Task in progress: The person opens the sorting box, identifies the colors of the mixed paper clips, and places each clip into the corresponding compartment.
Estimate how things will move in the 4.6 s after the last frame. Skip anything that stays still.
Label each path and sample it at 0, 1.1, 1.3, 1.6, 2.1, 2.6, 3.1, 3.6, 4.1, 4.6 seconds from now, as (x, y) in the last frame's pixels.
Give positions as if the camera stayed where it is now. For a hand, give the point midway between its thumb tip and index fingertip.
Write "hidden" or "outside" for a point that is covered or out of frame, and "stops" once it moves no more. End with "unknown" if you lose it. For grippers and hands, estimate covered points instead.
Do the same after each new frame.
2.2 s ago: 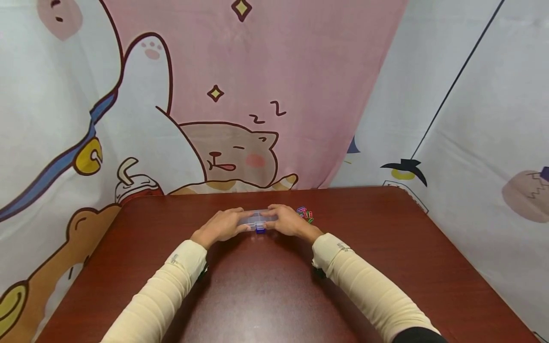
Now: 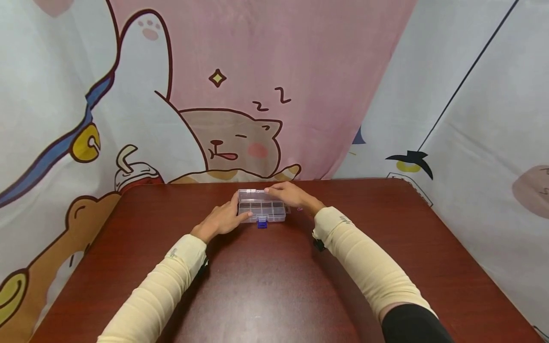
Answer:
right hand: (271, 191) (282, 175) (282, 175) (284, 176) (284, 178) (281, 174) (284, 181) (322, 189) (328, 201) (322, 209)

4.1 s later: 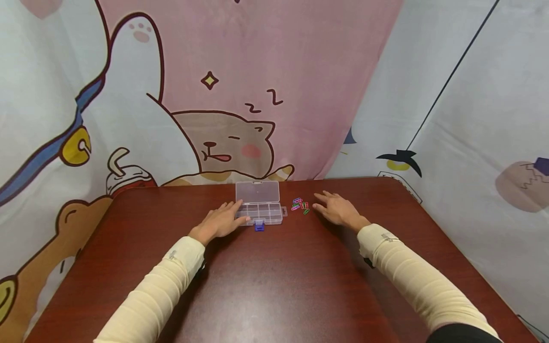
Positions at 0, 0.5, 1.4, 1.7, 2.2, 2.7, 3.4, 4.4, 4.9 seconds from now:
yellowish paper clip: hidden hidden hidden hidden hidden (305, 205) (300, 209) (276, 207) hidden
right hand: (321, 200) (315, 208) (324, 197) (319, 206) (313, 209) (316, 213) (306, 208) (280, 209) (283, 205)

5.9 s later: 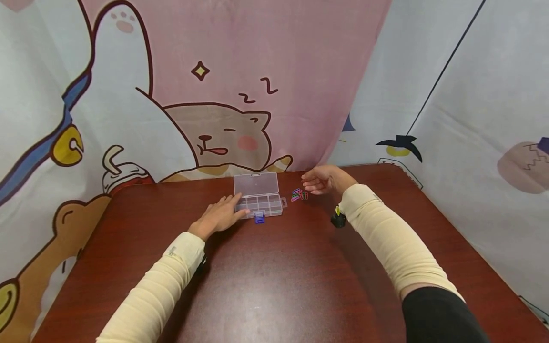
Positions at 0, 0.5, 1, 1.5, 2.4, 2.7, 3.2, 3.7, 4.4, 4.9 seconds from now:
red paper clip: (305, 195) (305, 195) (305, 195) (303, 195) (304, 196) (303, 192) (284, 193) (276, 194) (273, 204) (273, 204)
right hand: (308, 180) (314, 190) (313, 195) (313, 195) (314, 196) (309, 191) (290, 191) (280, 193) (284, 192) (293, 190)

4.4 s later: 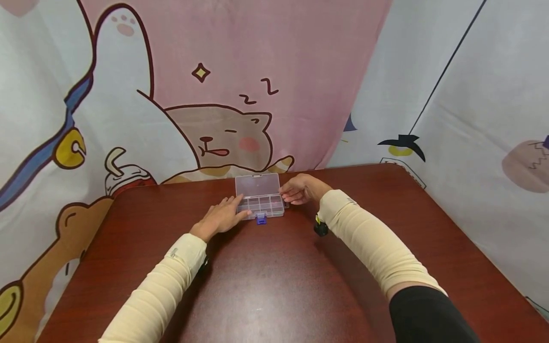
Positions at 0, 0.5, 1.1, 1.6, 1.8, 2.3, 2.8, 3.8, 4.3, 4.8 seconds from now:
green paper clip: hidden hidden (309, 199) (308, 200) (309, 200) (308, 199) (308, 198) (284, 196) (280, 203) (278, 210)
right hand: (285, 192) (295, 190) (314, 191) (315, 198) (315, 199) (319, 199) (319, 200) (293, 198) (286, 202) (288, 202)

